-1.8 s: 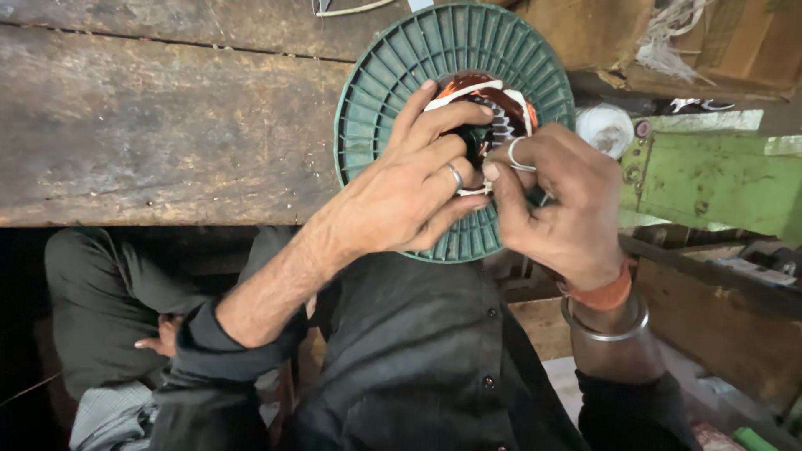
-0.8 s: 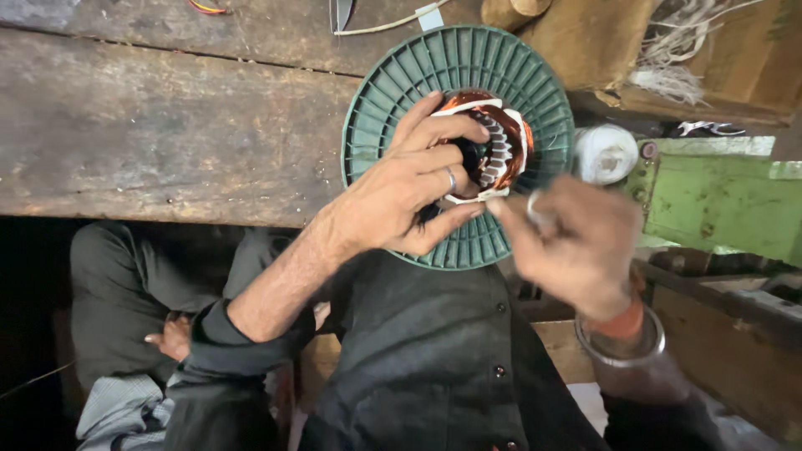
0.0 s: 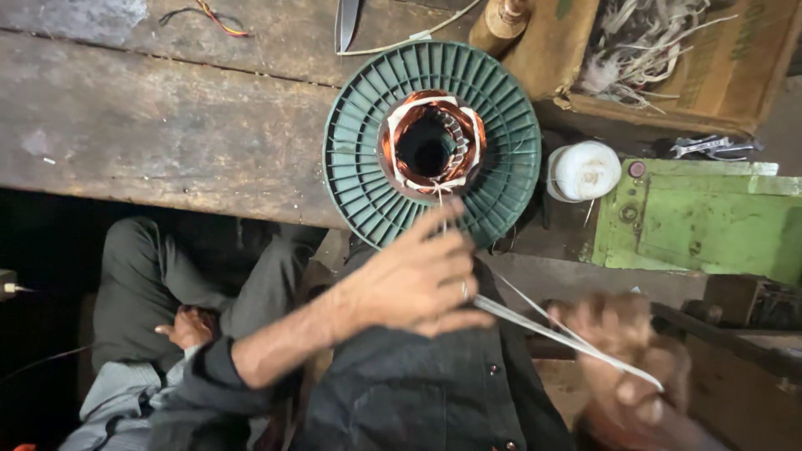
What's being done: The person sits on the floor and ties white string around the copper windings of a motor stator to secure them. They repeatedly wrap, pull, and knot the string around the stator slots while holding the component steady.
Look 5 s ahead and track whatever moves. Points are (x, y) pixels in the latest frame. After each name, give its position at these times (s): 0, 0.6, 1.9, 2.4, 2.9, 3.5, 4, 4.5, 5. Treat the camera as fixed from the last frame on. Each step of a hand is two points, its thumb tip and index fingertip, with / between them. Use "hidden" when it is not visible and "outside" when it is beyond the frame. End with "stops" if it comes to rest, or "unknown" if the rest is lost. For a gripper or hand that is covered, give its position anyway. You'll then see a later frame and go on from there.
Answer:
white tying string: (533, 326) (483, 306) (377, 284) (355, 268) (344, 305) (378, 321) (336, 271) (463, 267) (457, 223)
thin copper wire needle: hidden hidden (516, 295) (498, 272) (507, 284) (519, 299) (549, 312) (616, 239) (543, 128)
left hand: (486, 325)/(457, 289) (343, 280)/(338, 269) (516, 289)/(516, 283) (476, 276)/(473, 249) (499, 340)/(497, 331) (497, 324)/(491, 345) (552, 363)/(537, 336) (461, 225)/(450, 194) (468, 228)/(436, 234)
right hand: (621, 382)/(611, 371) (740, 341)/(725, 334) (449, 339)/(452, 325) (443, 341)/(423, 323) (608, 328)/(607, 300) (609, 223)/(591, 234) (543, 230)/(546, 231) (559, 219)/(578, 197) (506, 152)/(499, 112)

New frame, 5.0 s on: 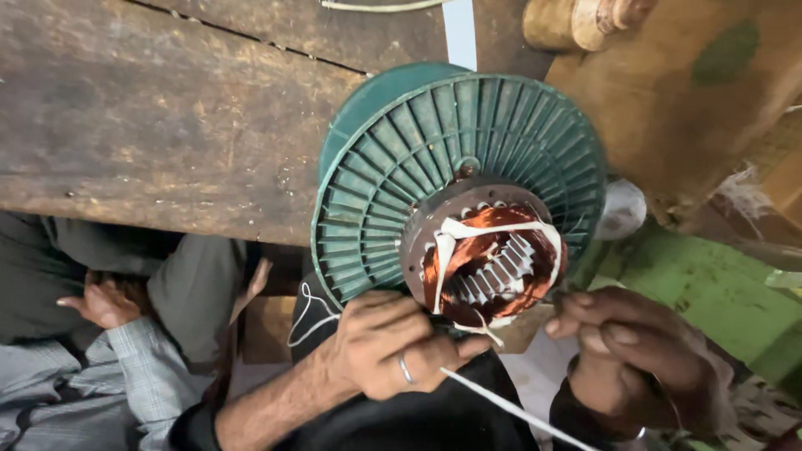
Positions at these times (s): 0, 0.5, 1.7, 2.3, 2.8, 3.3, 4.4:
white tying string: (489, 395) (491, 393) (501, 393) (474, 407) (489, 381) (463, 364) (477, 325)
thin copper wire needle: (658, 391) (564, 312) hidden hidden (575, 369) (517, 369) hidden
left hand: (481, 339)/(444, 347) (456, 350)/(486, 336) (462, 361)/(472, 357) (470, 399)/(477, 366) (456, 340)/(487, 328) (448, 324)/(465, 324) (480, 413)/(500, 389)
right hand: (583, 359)/(591, 306) (602, 359)/(613, 335) (596, 382)/(595, 350) (587, 363)/(579, 334) (525, 316)/(504, 293) (466, 308)/(449, 280) (564, 356)/(567, 344)

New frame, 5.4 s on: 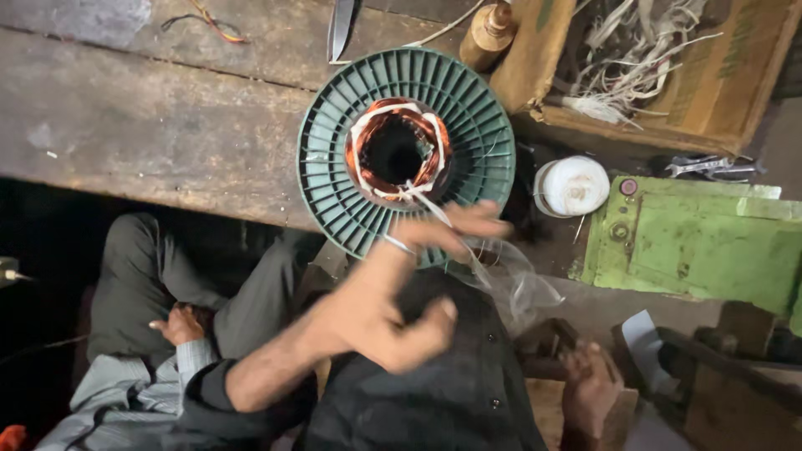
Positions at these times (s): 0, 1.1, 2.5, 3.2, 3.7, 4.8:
white tying string: (482, 263) (465, 267) (449, 221) (442, 240) (452, 226) (447, 221)
left hand: (435, 308)/(451, 255) (399, 222)/(393, 169) (402, 209)/(410, 189) (400, 216)/(409, 194) (403, 213)/(404, 193) (400, 220)/(388, 208)
right hand: (575, 353)/(575, 349) (584, 348)/(602, 354) (423, 236)/(437, 216) (444, 230)/(452, 233) (432, 218)/(457, 233) (422, 206)/(469, 231)

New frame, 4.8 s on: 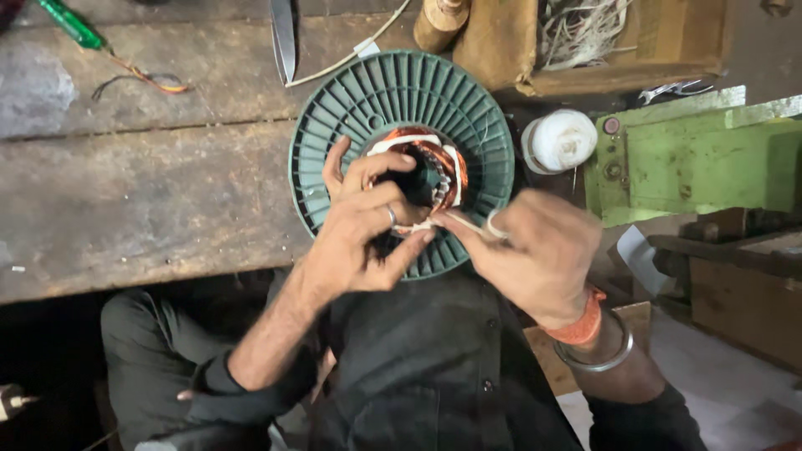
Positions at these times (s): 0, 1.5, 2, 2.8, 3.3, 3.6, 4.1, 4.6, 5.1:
white tying string: (479, 228) (433, 212) (466, 222) (478, 238) (542, 287) (548, 306) (466, 307) (462, 282) (362, 325)
left hand: (429, 237)/(415, 228) (459, 244)/(433, 210) (447, 241)/(438, 212) (438, 237)/(419, 226) (431, 244)/(423, 216) (482, 329)/(477, 280) (362, 320)/(334, 306) (348, 359)/(347, 331) (568, 309)/(568, 286)
right hand: (447, 218)/(504, 234) (459, 189)/(461, 192) (470, 209)/(478, 220) (478, 232)/(500, 262) (660, 362)/(664, 327) (688, 330)/(693, 332) (742, 283)/(714, 282) (602, 266)/(608, 264) (493, 325)/(502, 311)

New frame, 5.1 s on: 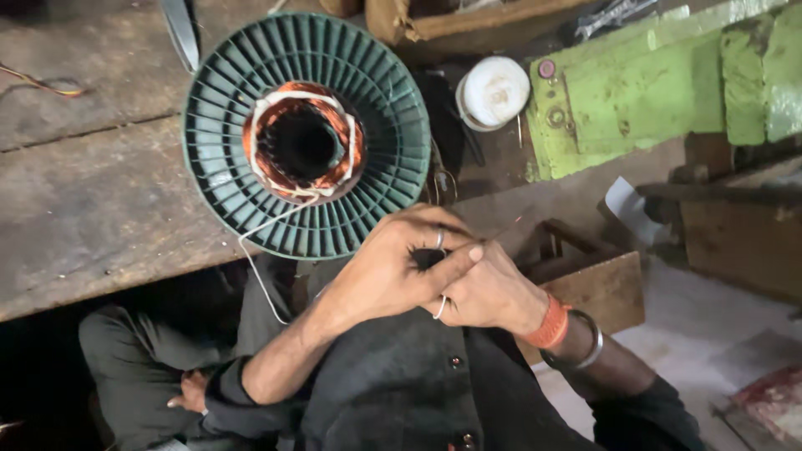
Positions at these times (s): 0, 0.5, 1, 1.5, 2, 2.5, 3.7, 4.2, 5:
white tying string: (273, 307) (254, 296) (193, 230) (346, 253) (367, 252) (357, 276) (412, 215) (389, 248) (455, 269)
thin copper wire needle: (501, 232) (402, 259) (338, 239) (450, 183) (419, 213) (428, 222) hidden (409, 258) hidden
left hand: (473, 260)/(474, 238) (416, 255)/(407, 257) (316, 258)/(312, 265) (367, 235)/(352, 222) (351, 260)/(340, 254) (347, 268)/(348, 255) (329, 220)/(329, 203) (422, 313)/(415, 303) (421, 304)/(437, 281)
right hand: (422, 289)/(429, 274) (452, 250)/(453, 229) (588, 126)/(574, 137) (429, 198)/(435, 183) (464, 207)/(452, 206) (479, 214)/(470, 201) (539, 269)/(529, 274) (446, 259)/(439, 245) (521, 270)/(508, 273)

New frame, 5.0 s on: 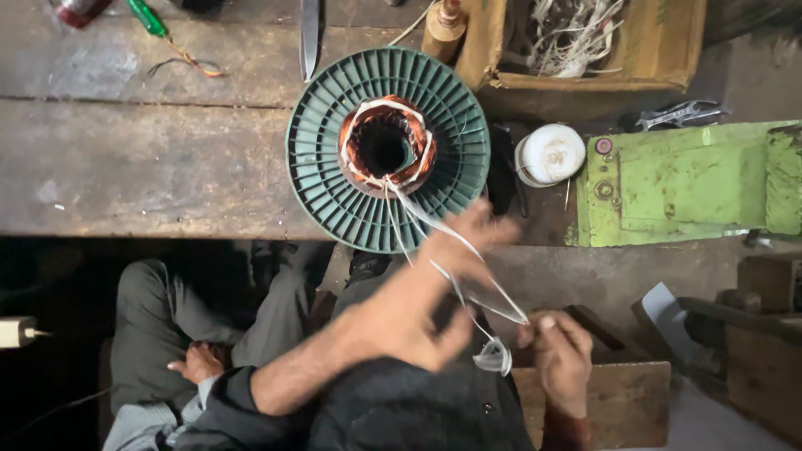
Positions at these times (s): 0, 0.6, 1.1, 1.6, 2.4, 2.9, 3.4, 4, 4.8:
white tying string: (482, 301) (440, 204) (542, 289) (462, 232) (451, 205) (441, 194) (454, 184) (442, 183) (444, 184)
left hand: (448, 308)/(470, 284) (408, 167)/(451, 130) (371, 167)/(412, 125) (402, 200)/(406, 168) (416, 199)/(417, 163) (413, 193)/(413, 170) (411, 201)/(408, 181) (413, 201)/(399, 185) (413, 199)/(408, 183)
right hand: (546, 329)/(532, 329) (456, 262)/(453, 254) (675, 390)/(659, 397) (522, 258)/(534, 248) (474, 212)/(483, 231) (431, 207)/(440, 194) (446, 170)/(462, 174) (427, 179)/(457, 183) (442, 197)/(437, 171)

